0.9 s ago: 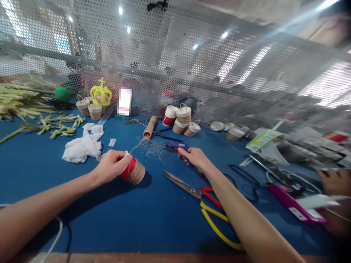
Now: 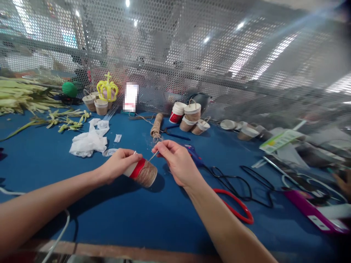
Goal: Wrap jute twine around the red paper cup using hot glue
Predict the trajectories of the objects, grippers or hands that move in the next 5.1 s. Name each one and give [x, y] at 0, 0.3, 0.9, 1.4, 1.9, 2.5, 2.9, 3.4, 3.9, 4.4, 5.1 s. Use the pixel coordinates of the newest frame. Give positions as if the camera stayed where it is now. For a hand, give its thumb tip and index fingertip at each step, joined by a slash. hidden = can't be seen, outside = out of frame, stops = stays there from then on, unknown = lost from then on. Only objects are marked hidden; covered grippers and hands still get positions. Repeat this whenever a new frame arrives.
red paper cup wrapped in twine: [142, 172] [141, 174] [146, 179] [147, 178] [148, 178] [147, 178] [140, 160] [139, 164] [143, 183] [131, 234] [144, 176]
blue hot glue gun: [193, 154] [193, 154] [193, 154] [193, 154] [193, 154] [193, 154] [193, 154] [193, 154] [193, 154] [189, 152] [185, 149]
jute twine strand: [154, 155] [155, 156] [152, 158] [152, 158] [151, 158] [153, 151] [152, 146] [150, 146] [150, 150] [149, 149] [146, 148]
left hand: [144, 155]/[139, 165] [144, 156]/[140, 166] [147, 164]/[142, 173] [146, 166]/[144, 176] [146, 166]/[143, 177] [146, 169]/[142, 179] [139, 148]/[138, 157] [144, 150]/[141, 160] [150, 167]/[146, 178] [148, 231]/[125, 224] [149, 162]/[145, 175]
right hand: [156, 143]/[155, 149] [158, 144]/[157, 150] [153, 146]/[153, 154] [149, 150]/[151, 159] [149, 152]/[151, 161] [145, 155]/[149, 164] [150, 149]/[145, 153] [147, 163]/[146, 152] [149, 142]/[146, 136] unknown

